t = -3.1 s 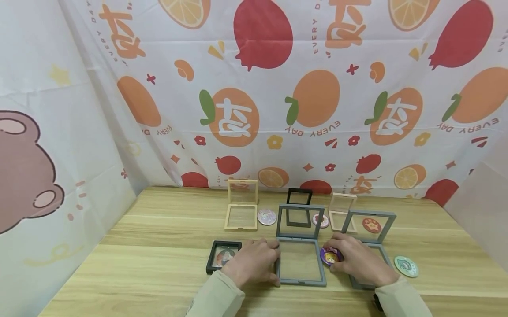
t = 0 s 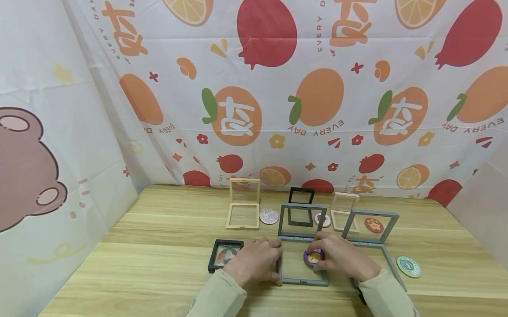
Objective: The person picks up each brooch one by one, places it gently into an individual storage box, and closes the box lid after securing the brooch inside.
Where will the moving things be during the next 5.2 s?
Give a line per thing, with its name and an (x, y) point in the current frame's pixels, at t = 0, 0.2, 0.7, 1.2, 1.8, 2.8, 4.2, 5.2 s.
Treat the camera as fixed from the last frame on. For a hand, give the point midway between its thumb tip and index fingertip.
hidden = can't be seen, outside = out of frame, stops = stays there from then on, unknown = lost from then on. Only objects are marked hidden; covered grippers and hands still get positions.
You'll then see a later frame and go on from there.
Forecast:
purple cartoon brooch: (314, 257) (313, 257) (309, 258) (303, 258) stops
left hand: (267, 275) (267, 275) (267, 275) (268, 275) (267, 275) (268, 274) (267, 239) (267, 215)
right hand: (297, 264) (296, 265) (291, 265) (286, 264) (284, 265) (287, 262) (314, 234) (313, 223)

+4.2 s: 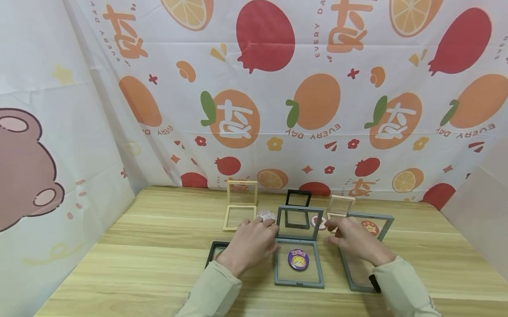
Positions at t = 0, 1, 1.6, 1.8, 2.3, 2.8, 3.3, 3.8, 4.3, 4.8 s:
gray hinged display box: (298, 247) (298, 247) (299, 247) (299, 248) (299, 253) (299, 257) (299, 259) stops
left hand: (264, 241) (265, 217) (267, 214) (268, 214) (270, 227) (270, 238) (274, 246) (274, 250) (272, 258) (268, 267)
right hand: (311, 235) (310, 225) (307, 220) (307, 219) (307, 231) (300, 238) (298, 244) (298, 250) (296, 256) (295, 263)

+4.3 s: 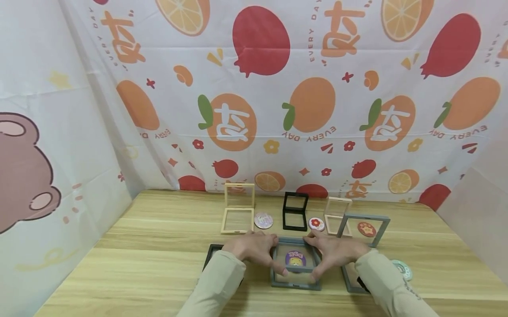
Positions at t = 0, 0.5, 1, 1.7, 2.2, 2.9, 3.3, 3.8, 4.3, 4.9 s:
left hand: (270, 260) (266, 269) (265, 273) (266, 272) (265, 277) (265, 277) (277, 267) (291, 264) (300, 268) (308, 272)
right hand: (293, 258) (292, 264) (291, 268) (292, 269) (291, 268) (291, 269) (292, 258) (303, 254) (312, 252) (320, 252)

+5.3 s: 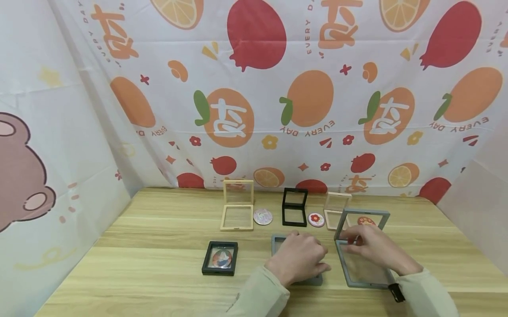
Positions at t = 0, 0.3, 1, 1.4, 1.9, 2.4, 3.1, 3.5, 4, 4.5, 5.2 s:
mint green brooch: (400, 264) (400, 264) (400, 264) (400, 264) (400, 264) (400, 264) (400, 264) (399, 262) (399, 262) (400, 259) (385, 253)
left hand: (311, 266) (314, 265) (322, 267) (327, 269) (332, 270) (335, 273) (334, 277) (336, 283) (332, 285) stops
right hand: (328, 246) (335, 247) (350, 247) (354, 247) (363, 249) (367, 252) (375, 252) (380, 259) (383, 263) (383, 260) (368, 254)

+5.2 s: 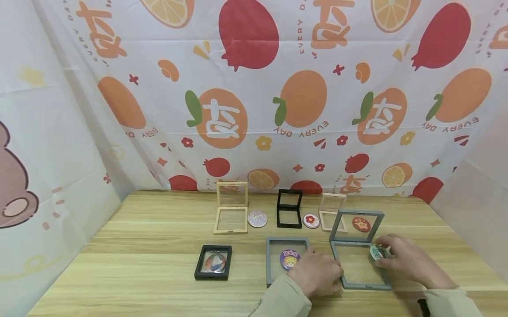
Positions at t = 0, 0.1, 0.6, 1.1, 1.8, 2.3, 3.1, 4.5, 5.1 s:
mint green brooch: (380, 254) (378, 253) (373, 253) (367, 256) (362, 260) stops
left hand: (329, 291) (328, 290) (328, 290) (328, 290) (328, 290) (328, 290) (325, 288) (322, 226) (322, 222)
right hand: (363, 255) (360, 255) (356, 255) (351, 258) (345, 262) (343, 262) (344, 263) (376, 231) (372, 221)

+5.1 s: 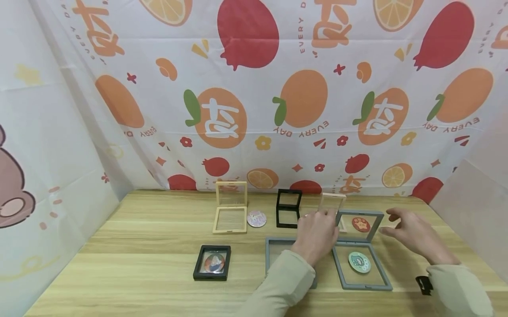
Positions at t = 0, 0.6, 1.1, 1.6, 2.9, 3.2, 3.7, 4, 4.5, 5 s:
gray hinged display box: (359, 250) (358, 250) (358, 250) (358, 251) (361, 263) stops
left hand: (322, 222) (325, 221) (331, 218) (331, 216) (332, 242) (333, 241) (331, 249) (331, 253) (330, 254) (329, 259)
right hand: (372, 221) (364, 221) (364, 221) (361, 217) (365, 244) (365, 243) (364, 250) (363, 253) (366, 255) (365, 257)

